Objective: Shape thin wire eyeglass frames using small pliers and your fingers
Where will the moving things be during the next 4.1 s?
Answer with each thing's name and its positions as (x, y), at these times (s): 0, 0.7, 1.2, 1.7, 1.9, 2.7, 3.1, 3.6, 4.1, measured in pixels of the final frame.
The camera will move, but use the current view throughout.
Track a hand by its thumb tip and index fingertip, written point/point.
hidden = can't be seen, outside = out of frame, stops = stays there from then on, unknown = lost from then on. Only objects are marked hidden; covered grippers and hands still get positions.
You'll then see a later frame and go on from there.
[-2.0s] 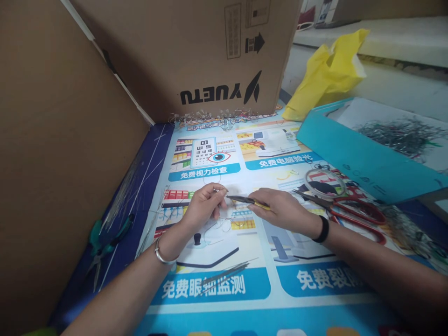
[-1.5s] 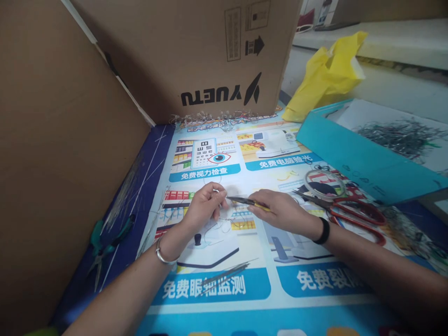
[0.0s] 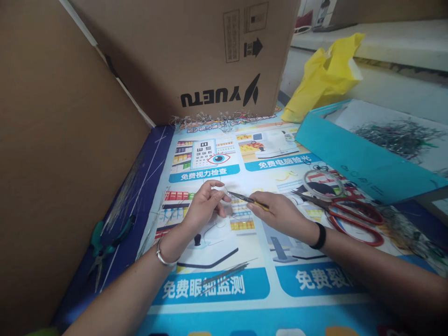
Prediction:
left hand: (224, 191)/(223, 186) (225, 195)/(223, 188) (226, 197)/(219, 183) (225, 198)/(220, 188) (225, 196)/(221, 189) (222, 193)/(219, 195) (224, 196)/(222, 199) (224, 198)/(223, 201) (225, 200)/(225, 203)

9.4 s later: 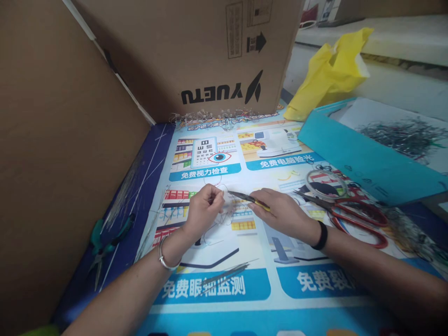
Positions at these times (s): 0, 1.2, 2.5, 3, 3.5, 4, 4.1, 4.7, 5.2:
yellow-handled pliers: (251, 199) (247, 199) (252, 198) (252, 200) (251, 205) (253, 196) (254, 193) (251, 189) (265, 185)
thin looped wire frame: (220, 206) (220, 208) (221, 206) (220, 208) (221, 217) (221, 210) stops
right hand: (251, 204)/(250, 202) (248, 206)/(252, 203) (250, 203)/(254, 207) (252, 206)/(248, 208) (251, 212)/(247, 213) (252, 203)/(251, 200) (253, 200)/(253, 194) (243, 198)/(237, 199) (235, 198)/(230, 197)

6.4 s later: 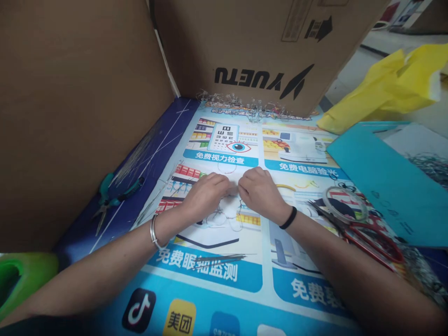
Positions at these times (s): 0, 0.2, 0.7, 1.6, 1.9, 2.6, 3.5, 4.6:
yellow-handled pliers: (283, 186) (283, 186) (283, 186) (283, 186) (283, 186) (263, 186) (258, 194) (257, 194)
left hand: (225, 190)/(230, 191) (227, 197)/(231, 196) (223, 203)/(233, 195) (221, 203)/(234, 196) (221, 196)/(230, 190) (232, 192)/(230, 190) (227, 180)/(224, 184) (228, 179)/(226, 183)
right hand: (240, 185)/(243, 190) (240, 185)/(242, 190) (237, 187)/(242, 188) (244, 197)/(240, 187) (243, 196)/(240, 187) (274, 197)/(268, 186) (258, 203)/(257, 196) (256, 200)/(256, 196)

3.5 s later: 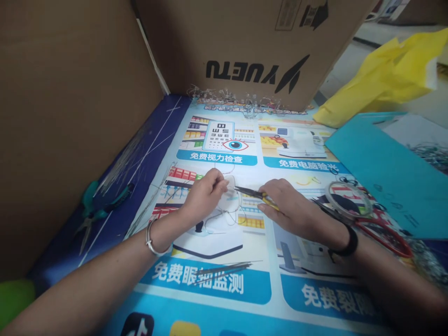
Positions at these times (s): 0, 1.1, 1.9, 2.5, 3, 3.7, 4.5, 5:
thin looped wire frame: (227, 201) (228, 199) (228, 202) (229, 202) (230, 206) (235, 208) stops
left hand: (226, 181)/(223, 187) (227, 180)/(225, 185) (226, 181)/(227, 184) (226, 211)/(233, 186) (227, 217)/(234, 187) (209, 216)/(207, 223) (200, 203)/(200, 207) (245, 183)/(246, 189)
right hand: (261, 205)/(259, 197) (258, 202)/(257, 196) (259, 205)/(258, 200) (254, 203)/(249, 189) (253, 204)/(248, 190) (254, 200)/(250, 186) (259, 196)/(258, 181) (258, 188)/(251, 187)

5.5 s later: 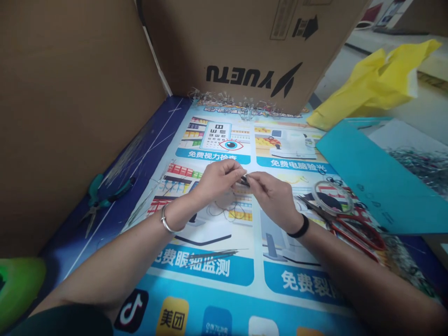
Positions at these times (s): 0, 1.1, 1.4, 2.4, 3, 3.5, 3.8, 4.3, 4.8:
left hand: (244, 169)/(241, 176) (221, 152)/(221, 156) (221, 151)/(223, 157) (221, 155)/(226, 158) (225, 159)/(229, 162) stops
right hand: (252, 180)/(246, 178) (249, 190)/(250, 182) (247, 194)/(246, 183) (252, 188)/(253, 175) (252, 190)/(250, 178) (251, 190)/(249, 179) (252, 189)/(248, 180) (253, 189)/(246, 180) (250, 192)/(246, 180)

